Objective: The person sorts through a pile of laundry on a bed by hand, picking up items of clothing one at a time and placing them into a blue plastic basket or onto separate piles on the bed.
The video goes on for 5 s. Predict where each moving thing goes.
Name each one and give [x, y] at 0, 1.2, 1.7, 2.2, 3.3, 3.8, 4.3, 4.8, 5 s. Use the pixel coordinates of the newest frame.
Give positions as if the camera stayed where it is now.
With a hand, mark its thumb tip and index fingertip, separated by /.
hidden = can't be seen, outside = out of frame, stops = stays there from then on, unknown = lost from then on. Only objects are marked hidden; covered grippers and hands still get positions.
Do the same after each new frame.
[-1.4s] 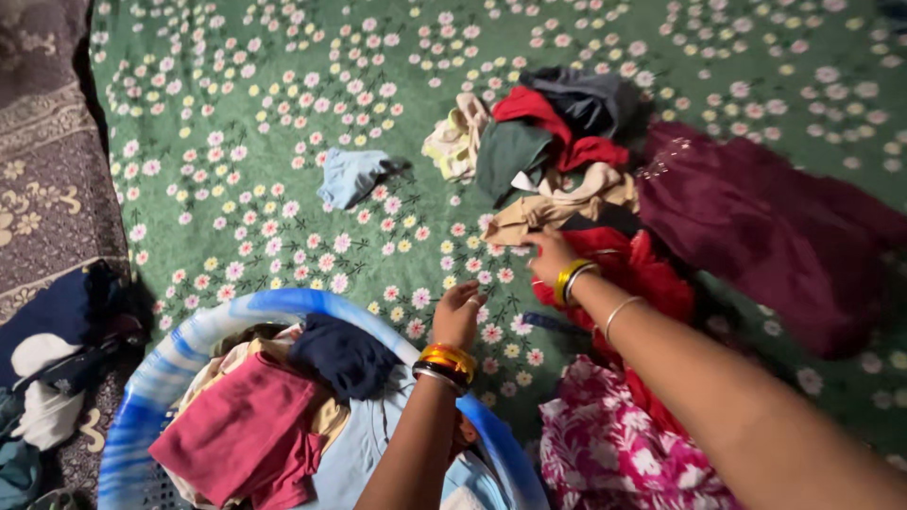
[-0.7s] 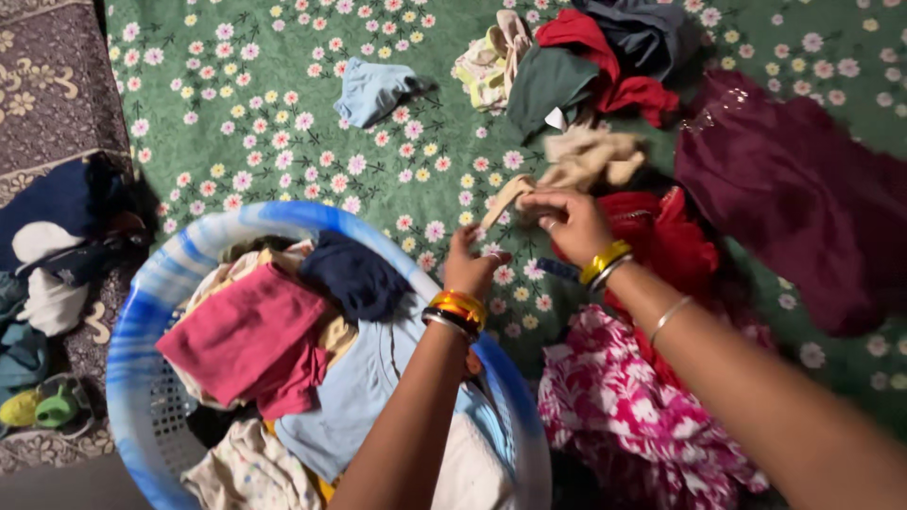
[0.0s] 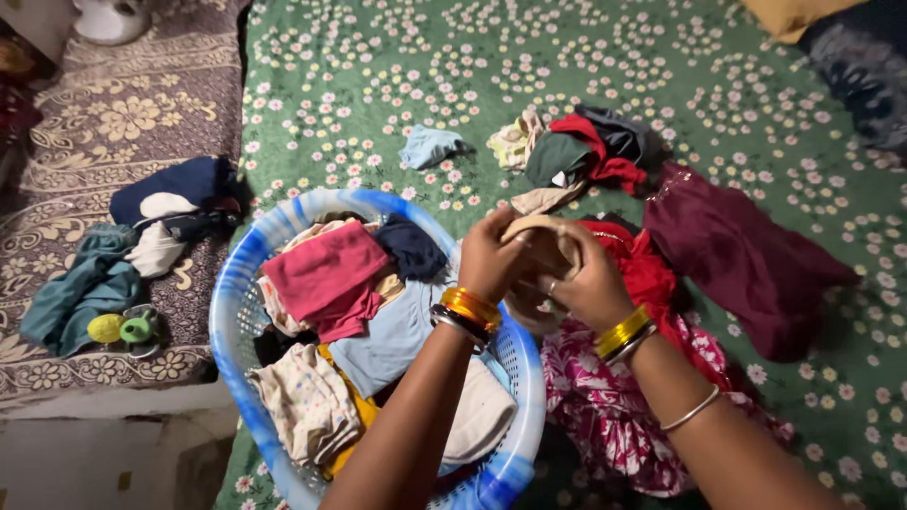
beige shorts: [540, 266] [538, 325] [478, 236] [445, 350] [465, 376] [494, 358] [489, 334] [501, 352] [497, 382]
left hand: [523, 235]/[526, 225] [377, 292]/[389, 282] [377, 281]/[398, 261] [474, 359]/[491, 342] [433, 334]/[458, 331] [362, 315]/[406, 314] [343, 335]/[355, 287] [346, 338]/[347, 323] [379, 361]/[385, 319]
right hand: [547, 272]/[548, 228] [718, 241]/[704, 239] [821, 276]/[737, 262] [568, 321]/[559, 276] [555, 325]/[527, 335] [594, 286]/[592, 253] [598, 295]/[598, 280] [628, 287]/[619, 291] [589, 280]/[601, 276]

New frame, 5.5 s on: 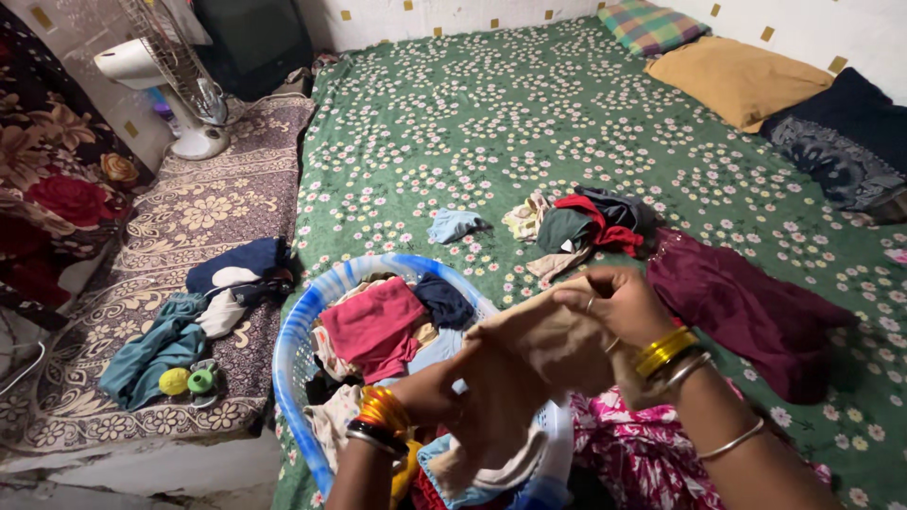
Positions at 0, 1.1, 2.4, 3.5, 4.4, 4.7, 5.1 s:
beige shorts: [527, 371] [496, 372] [485, 395] [468, 385] [376, 302] stops
left hand: [450, 414]/[478, 343] [468, 353]/[459, 279] [444, 385]/[473, 371] [427, 383]/[393, 330] [396, 318]/[377, 284] stops
right hand: [559, 298]/[562, 298] [529, 344]/[519, 329] [540, 359]/[529, 349] [523, 397]/[500, 354] [394, 307]/[383, 281] [395, 311]/[385, 285] [397, 315]/[385, 288]

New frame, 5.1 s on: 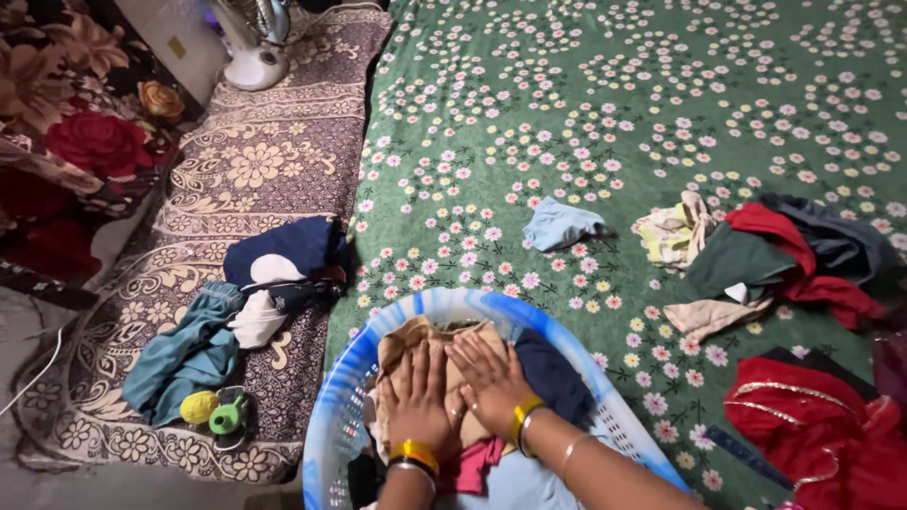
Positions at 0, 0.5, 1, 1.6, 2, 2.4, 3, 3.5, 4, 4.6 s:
beige shorts: [442, 375] [415, 394] stops
small light blue shorts: [563, 224] [563, 224] [563, 224] [509, 291] [608, 448] outside outside outside outside outside
left hand: [463, 397]/[437, 350] [517, 328]/[502, 289] [546, 314]/[519, 264] [535, 308]/[471, 266] [557, 419]/[556, 398] outside outside outside outside outside
right hand: [463, 390]/[451, 348] [517, 331]/[508, 313] [546, 273]/[537, 264] [559, 295]/[555, 280] [681, 368]/[641, 348] outside/[655, 456] outside outside/[614, 502] outside outside

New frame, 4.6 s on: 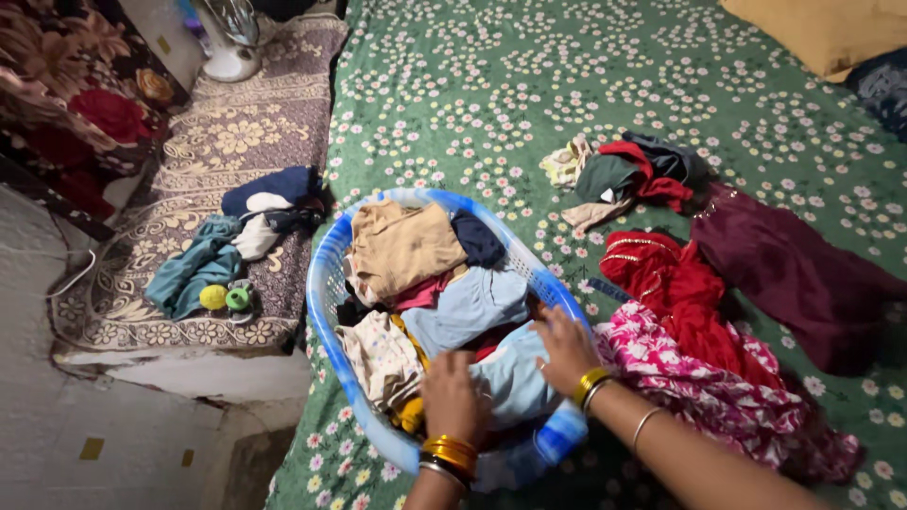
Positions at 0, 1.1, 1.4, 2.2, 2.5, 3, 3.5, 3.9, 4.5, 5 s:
small light blue shorts: [510, 375] [494, 389] stops
pink and white floral garment: [709, 397] [709, 397] [696, 391] [664, 237] [661, 159] [604, 210] stops
bright red garment with gold trim: [673, 295] [673, 295] [673, 295] [703, 189] [720, 125] [672, 233] stops
dark red garment with pale pink bow: hidden hidden hidden hidden [784, 351] [715, 385] [648, 313] [614, 313] [558, 324] [576, 345]
left hand: [486, 397]/[470, 360] [563, 362]/[551, 326] [611, 376]/[612, 339] [613, 197]/[634, 190] [661, 187]/[639, 151] [596, 293]/[580, 271] [615, 316]/[592, 309] [565, 285]/[559, 276] [510, 304]/[493, 278] [514, 359]/[522, 316]
right hand: [537, 361]/[533, 327] [618, 383]/[638, 341] [650, 384]/[654, 377] [671, 250]/[664, 219] [668, 185]/[678, 146] [666, 386]/[660, 333] [683, 282]/[664, 277] [676, 278]/[666, 275] [618, 293]/[601, 257] [557, 276]/[531, 252]

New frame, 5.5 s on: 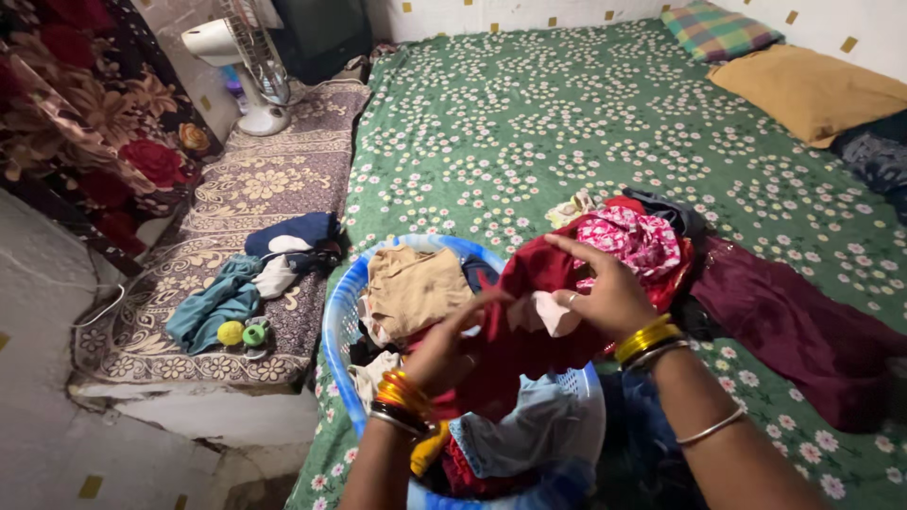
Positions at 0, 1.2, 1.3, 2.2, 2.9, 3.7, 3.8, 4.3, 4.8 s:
dark red garment with pale pink bow: [510, 333] [469, 370] [477, 374] [377, 322] [377, 334] stops
dark blue denim dungaree shorts: [641, 425] [641, 425] [641, 425] [641, 425] [641, 425] [641, 425] [641, 425] [652, 414] [729, 373]
left hand: [470, 363]/[498, 311] [419, 299]/[428, 277] [413, 310]/[397, 279] [373, 344]/[347, 349] [398, 335]/[362, 314] [594, 369]/[600, 345] [612, 392]/[622, 367] [622, 412]/[626, 386] [674, 387]/[667, 308]
right hand: [559, 302]/[552, 241] [495, 373]/[473, 344] [491, 376]/[473, 351] [442, 376]/[434, 330] [477, 383]/[471, 352] [587, 386]/[585, 367] [621, 387]/[604, 385] [641, 438]/[639, 423] [709, 356]/[698, 356]

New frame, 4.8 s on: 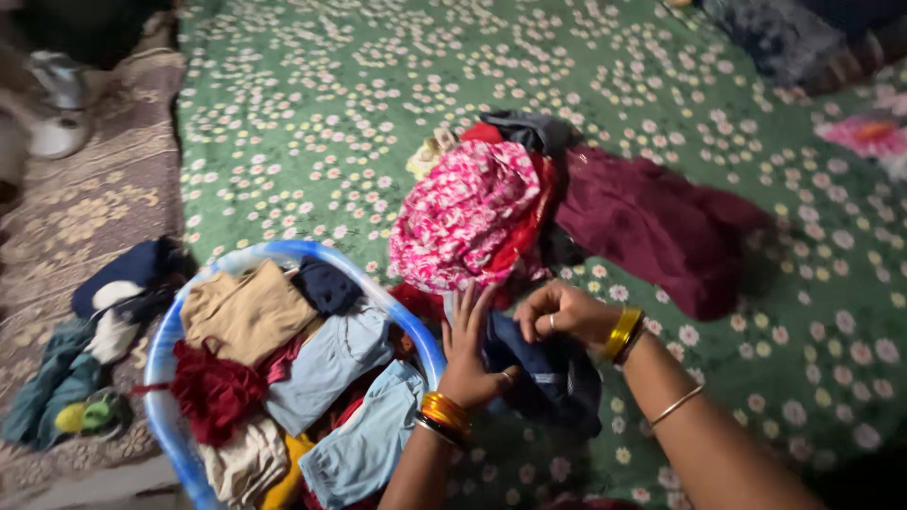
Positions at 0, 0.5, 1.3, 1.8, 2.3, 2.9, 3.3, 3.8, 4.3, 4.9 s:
dark blue denim dungaree shorts: [539, 368] [410, 413] [286, 457] [422, 387] [559, 323] [319, 347] [184, 387] [225, 406] [201, 427] [201, 409]
left hand: [513, 376]/[487, 297] [355, 348]/[362, 322] [159, 451]/[209, 400] [356, 407]/[370, 371] [547, 382]/[545, 357] [257, 341]/[256, 311] [120, 381]/[89, 340] [148, 402]/[126, 343] [119, 387]/[111, 350] [95, 390]/[97, 363]
right hand: [539, 335]/[530, 337] [455, 298]/[455, 264] [376, 337]/[365, 342] [484, 262]/[473, 252] [590, 271]/[584, 267] [381, 273]/[372, 225] [316, 307]/[264, 265] [313, 299]/[304, 277] [316, 319]/[283, 272] [344, 272]/[333, 257]

